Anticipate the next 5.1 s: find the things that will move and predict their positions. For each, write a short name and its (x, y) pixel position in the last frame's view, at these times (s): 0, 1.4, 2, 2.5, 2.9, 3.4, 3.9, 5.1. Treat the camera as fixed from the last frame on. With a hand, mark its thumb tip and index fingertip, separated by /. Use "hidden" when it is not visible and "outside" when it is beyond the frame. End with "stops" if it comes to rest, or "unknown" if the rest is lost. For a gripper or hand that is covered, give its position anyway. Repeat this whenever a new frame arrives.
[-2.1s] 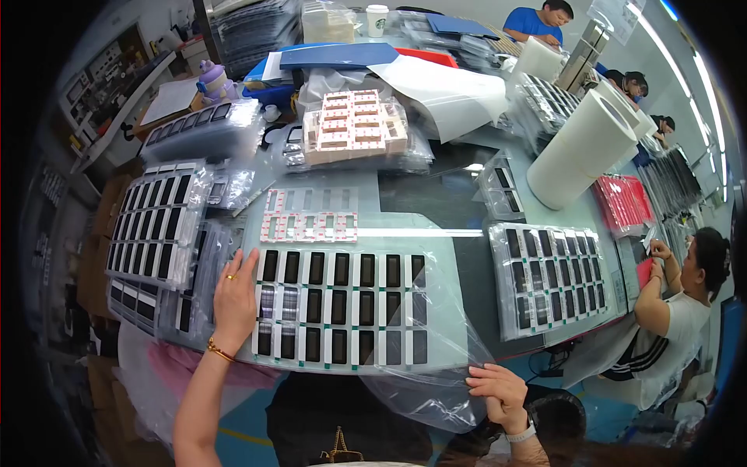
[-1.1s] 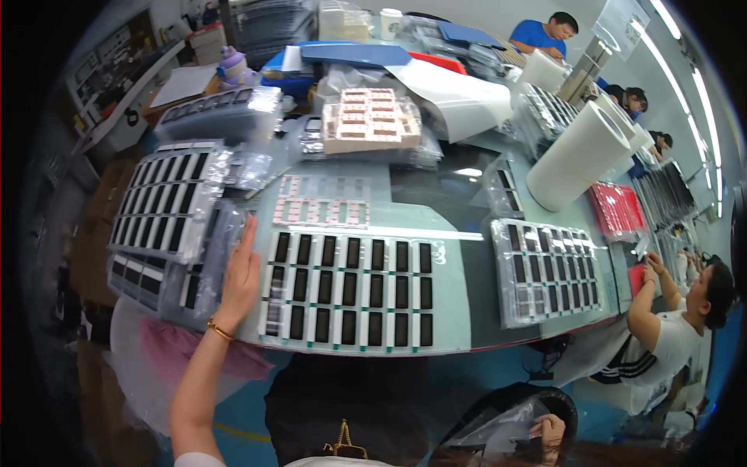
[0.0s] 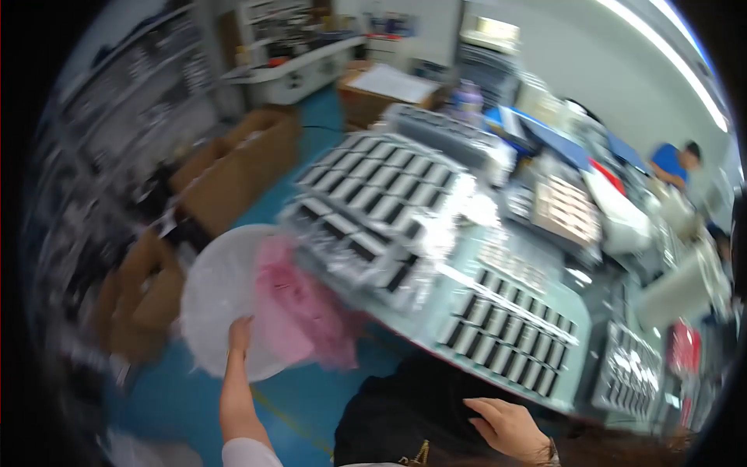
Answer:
backing sheet of red-and-white stickers: (514, 264) (514, 264) (514, 264) (514, 264) (514, 264) (514, 264) (514, 264) (581, 311)
left hand: (247, 321)/(250, 317) (436, 263)/(489, 272) (456, 294)/(463, 294) (451, 297)/(456, 295) (450, 296)/(455, 292) (443, 307)/(444, 285) (451, 316)/(460, 301) (468, 352)/(471, 317)
right hand: (472, 420)/(467, 402) (634, 294)/(632, 296) (580, 332)/(578, 332) (590, 355)/(594, 350) outside outside (583, 366)/(582, 362) (610, 347)/(611, 339)

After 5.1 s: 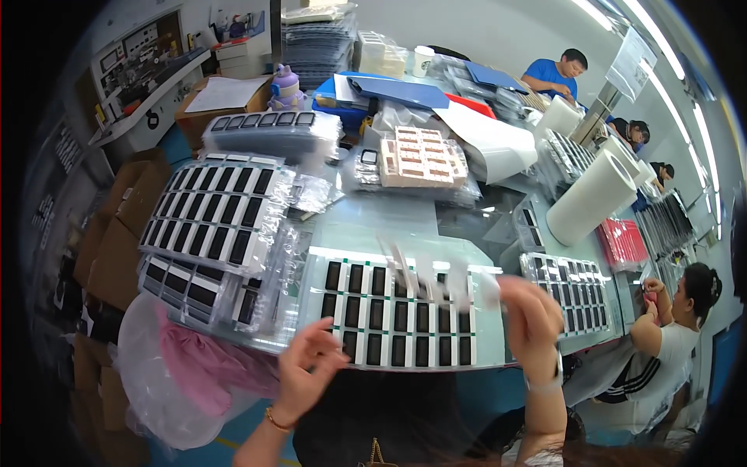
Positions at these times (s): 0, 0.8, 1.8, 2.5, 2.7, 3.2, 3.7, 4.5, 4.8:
backing sheet of red-and-white stickers: (438, 278) (430, 422) (452, 388) (446, 396) (446, 395) (448, 393) (448, 393) (439, 396) (438, 396)
red-and-white frame sticker: hidden hidden (488, 358) (467, 355) stops
left hand: (343, 355)/(331, 318) (434, 416)/(431, 410) (436, 399)/(438, 397) (448, 391)/(459, 375) (447, 391)/(458, 374) (449, 392)/(464, 374) (444, 389)/(471, 367) (447, 390)/(460, 362) (446, 389)/(460, 361)
right hand: (506, 295)/(502, 289) (433, 422)/(435, 412) (498, 350)/(499, 348) (479, 346)/(482, 344) (480, 346)/(482, 344) (480, 346)/(481, 344) (480, 345)/(482, 344) (476, 344)/(480, 338) (476, 334)/(490, 318)

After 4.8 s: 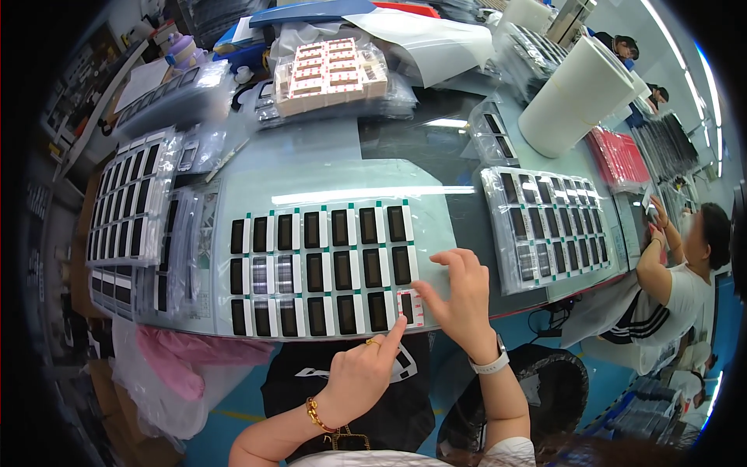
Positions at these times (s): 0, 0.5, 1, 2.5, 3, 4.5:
backing sheet of red-and-white stickers: (376, 367) (387, 398) (380, 360) (358, 391) (358, 390) (339, 386)
red-and-white frame sticker: hidden hidden hidden hidden (374, 371) (385, 313)
left hand: (391, 354)/(401, 319) (387, 339)/(394, 307) (365, 350)/(375, 348) (374, 371)/(374, 362) (371, 375)/(374, 364) (367, 355)/(376, 337)
right hand: (420, 283)/(435, 259) (405, 367)/(382, 366) (410, 355)/(409, 355) (396, 377)/(395, 349) (394, 374)/(388, 367) (399, 299)/(399, 296)

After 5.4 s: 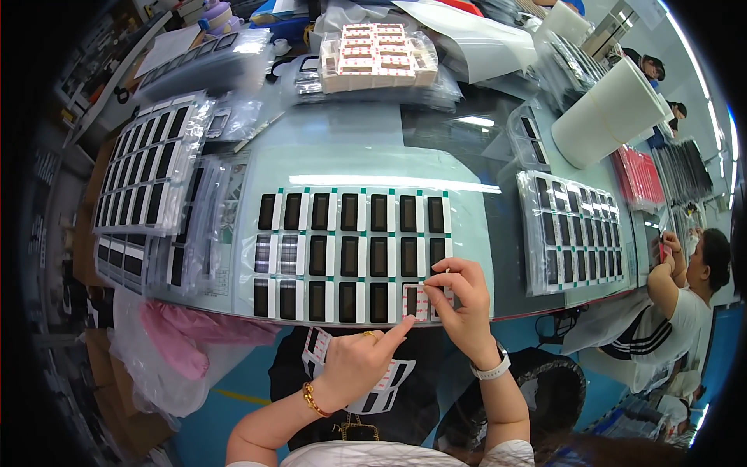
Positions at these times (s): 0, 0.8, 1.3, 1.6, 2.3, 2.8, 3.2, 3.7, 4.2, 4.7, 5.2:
backing sheet of red-and-white stickers: (364, 374) (378, 386) (381, 394) (368, 391) (355, 384) (354, 382) (358, 382) (362, 383) (361, 384) stops
left hand: (396, 341)/(410, 317) (393, 345)/(390, 316) (375, 374)/(381, 368) (363, 360)/(368, 358) (361, 347)/(365, 336) (362, 342)/(374, 324) (363, 340)/(375, 321) (369, 343)/(385, 323) (371, 342)/(380, 316) (374, 346)/(378, 316) (379, 344)/(376, 304)
right hand: (430, 290)/(433, 283) (406, 366)/(409, 359) (404, 352)/(401, 348) (394, 362)/(390, 356) (404, 299)/(403, 298) (404, 297)/(402, 298) (404, 297)/(402, 297) (404, 301)/(401, 299) (408, 297)/(404, 289) (422, 315)/(413, 296) (403, 319)/(397, 292)

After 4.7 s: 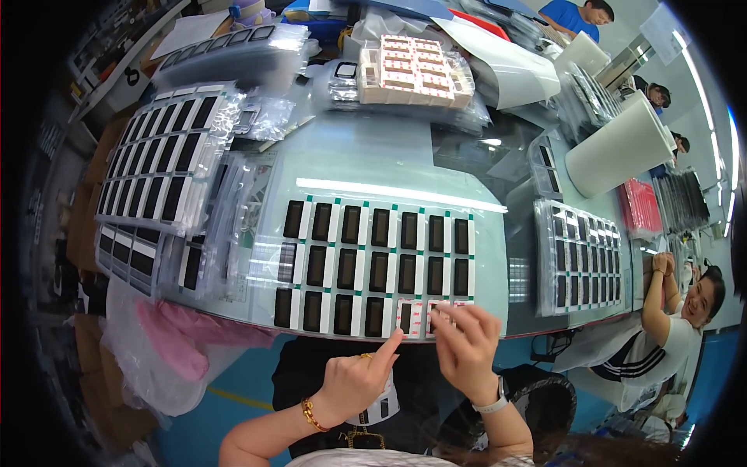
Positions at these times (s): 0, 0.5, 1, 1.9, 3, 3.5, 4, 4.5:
backing sheet of red-and-white stickers: (376, 403) (375, 399) (370, 403) (395, 417) (378, 398) (360, 393) (351, 393) (352, 387)
left hand: (391, 359)/(399, 330) (396, 357)/(398, 319) (392, 360)/(396, 326) (397, 375)/(400, 345) (370, 382)/(372, 376) (351, 357)/(357, 359) (359, 360)/(357, 352) (358, 356)/(363, 345)
right hand: (440, 331)/(435, 313) (423, 335)/(420, 309) (421, 331)/(410, 305) (409, 387)/(397, 378) (403, 334)/(401, 312) (390, 374)/(388, 370) (400, 311)/(398, 310) (399, 310)/(396, 309)

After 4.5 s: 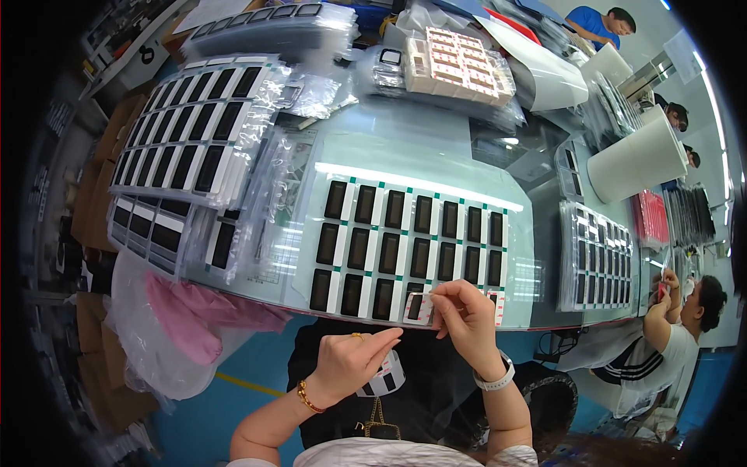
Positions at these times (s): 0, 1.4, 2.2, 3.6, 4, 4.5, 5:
backing sheet of red-and-white stickers: (383, 374) (387, 375) (377, 380) (385, 378) (380, 377) (370, 361) (369, 355)
red-and-white frame sticker: hidden hidden hidden (384, 353) (397, 307) stops
left hand: (389, 343)/(397, 331) (397, 341)/(405, 320) (406, 325)/(409, 286) (366, 350)/(371, 349) (369, 348)/(364, 344) (364, 339)/(372, 329) (359, 336)/(369, 321)
right hand: (435, 297)/(432, 296) (434, 296)/(436, 289) (429, 318)/(423, 295) (400, 360)/(399, 352) (417, 301)/(414, 300) (411, 294)/(409, 293) (410, 293)/(409, 292)

